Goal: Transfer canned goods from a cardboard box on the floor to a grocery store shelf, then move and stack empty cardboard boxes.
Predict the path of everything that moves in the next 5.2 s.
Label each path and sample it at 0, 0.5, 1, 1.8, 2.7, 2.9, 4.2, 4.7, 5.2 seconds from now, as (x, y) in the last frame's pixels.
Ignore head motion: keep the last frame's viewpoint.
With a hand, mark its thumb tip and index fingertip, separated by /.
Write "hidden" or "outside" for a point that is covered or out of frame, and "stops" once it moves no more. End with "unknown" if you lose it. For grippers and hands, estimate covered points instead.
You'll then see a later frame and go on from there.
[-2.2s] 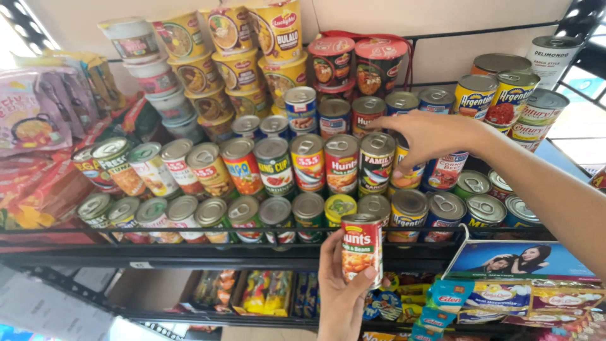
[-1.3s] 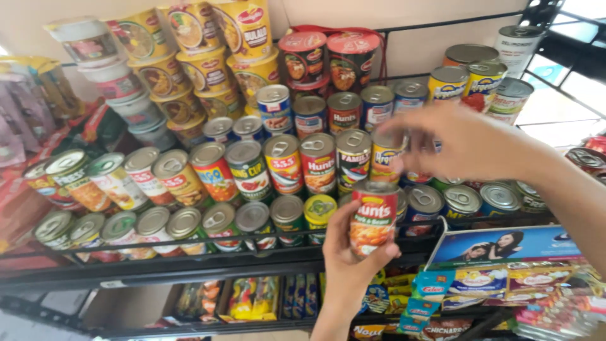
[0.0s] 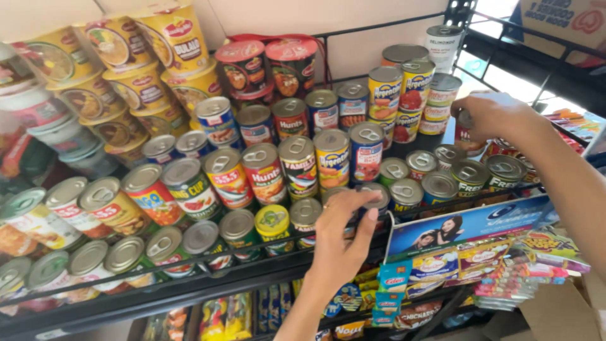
Hunt's pork and beans can: (469, 133) (479, 151) hidden hidden hidden hidden hidden hidden hidden
green Fresca tuna can: hidden hidden hidden hidden outside outside outside (315, 259) (410, 158)
yellow and red 555 sardines can: hidden hidden hidden outside outside outside outside (287, 330) (339, 252)
left hand: (373, 211)/(374, 195) (426, 206)/(429, 190) (358, 213)/(353, 211) outside outside outside outside (240, 323)/(276, 284) (299, 233)/(341, 214)
right hand: (472, 136)/(454, 111) (474, 158)/(462, 147) (392, 176)/(390, 168) outside outside outside outside (327, 243)/(316, 210) (421, 146)/(420, 104)

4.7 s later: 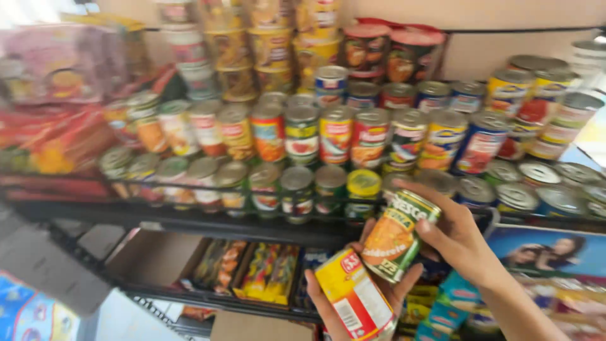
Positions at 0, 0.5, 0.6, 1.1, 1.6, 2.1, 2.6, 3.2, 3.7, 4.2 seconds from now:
green Fresca tuna can: (400, 235) (576, 135) (584, 129) (548, 136) (536, 141) (576, 135) stops
yellow and red 555 sardines can: (354, 296) (433, 234) (439, 224) (460, 175) (466, 175) (528, 182) outside (524, 158) (454, 165) (558, 168)
left hand: (303, 273)/(355, 244) (393, 200)/(447, 193) (402, 189)/(453, 191) (432, 143)/(471, 151) (438, 144)/(475, 151) (496, 135)/(504, 122) (590, 156)/(588, 128) (530, 195)/(498, 137) (475, 192)/(427, 133) (599, 197)/(561, 140)
right hand: (416, 224)/(406, 190) (588, 131)/(599, 82) (600, 127)/(602, 84) (554, 146)/(537, 104) (535, 155)/(517, 105) (552, 153)/(542, 112) outside (547, 150)/(510, 110) (459, 136)/(447, 118) outside

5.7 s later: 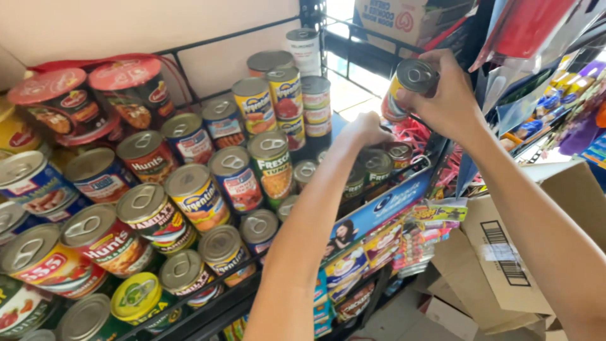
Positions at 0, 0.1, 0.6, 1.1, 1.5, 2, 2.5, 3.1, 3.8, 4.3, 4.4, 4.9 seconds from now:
yellow and red 555 sardines can: (407, 90) (408, 87) (396, 85) (362, 114) (383, 115) (396, 103) (384, 128) hidden hidden hidden hidden hidden
red Mega sardines can: hidden hidden (326, 133) (315, 155) (314, 156) (312, 156) (299, 138) stops
left hand: (393, 140)/(376, 133) (393, 132)/(373, 126) (346, 112)/(324, 91) (322, 144)/(320, 133) (322, 151)/(325, 135) (325, 156)/(326, 135) (370, 134)/(369, 119) (333, 125)/(342, 109) outside outside outside outside
right hand: (400, 95)/(424, 59) (400, 92)/(425, 57) (392, 82)/(414, 53) (361, 112)/(368, 83) (380, 111)/(389, 83) (391, 108)/(403, 70) (378, 145)/(380, 132) (359, 119)/(360, 104) outside outside outside outside

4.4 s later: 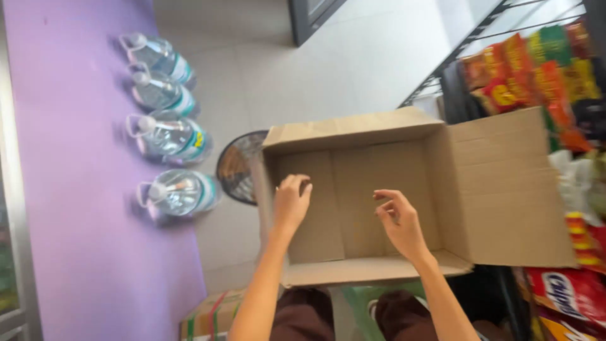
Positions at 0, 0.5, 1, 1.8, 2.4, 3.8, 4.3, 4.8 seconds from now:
green Fresca tuna can: (283, 218) (293, 210) (443, 262) hidden hidden hidden hidden hidden
left hand: (310, 186)/(307, 179) (293, 216)/(291, 204) (478, 231)/(486, 178) unknown
right hand: (379, 208)/(377, 193) (341, 215)/(337, 204) (460, 264)/(439, 235) unknown

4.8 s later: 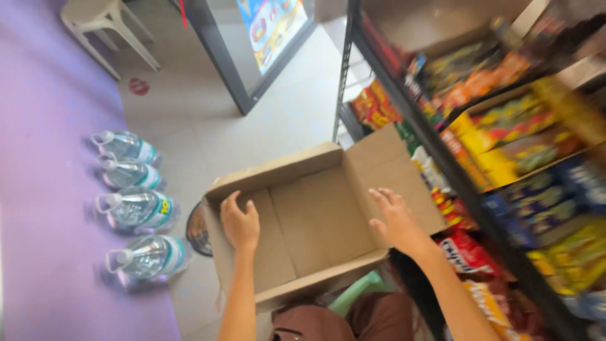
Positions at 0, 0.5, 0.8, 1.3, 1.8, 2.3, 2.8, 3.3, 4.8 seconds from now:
large open cardboard box: (301, 225) (292, 222) (266, 224) (228, 225) (324, 246) outside outside outside hidden
left hand: (248, 202)/(236, 192) (224, 254)/(212, 247) (180, 261)/(180, 255) (109, 257)/(108, 242) (228, 172)/(212, 145) (453, 301)/(462, 294) outside outside unknown
right hand: (373, 222)/(372, 190) (331, 206)/(333, 182) (335, 202)/(347, 175) (329, 235)/(333, 228) outside outside outside unknown

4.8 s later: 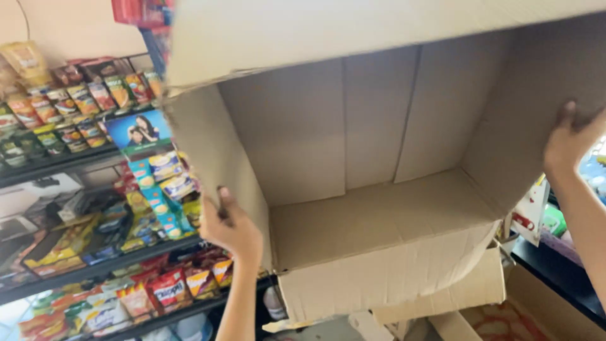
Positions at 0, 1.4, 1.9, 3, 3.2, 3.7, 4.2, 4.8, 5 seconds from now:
large open cardboard box: (369, 142) (437, 135) (451, 127) (431, 146) (432, 152) (437, 142) (443, 146) (464, 149) (477, 151)
left hand: (225, 188)/(218, 192) (337, 200)/(326, 193) (403, 188)/(393, 157) (378, 196)/(377, 185) (382, 209)/(375, 187) (374, 197)/(354, 175) (366, 196)/(333, 192) (382, 209)/(377, 211) (401, 221)/(399, 221)

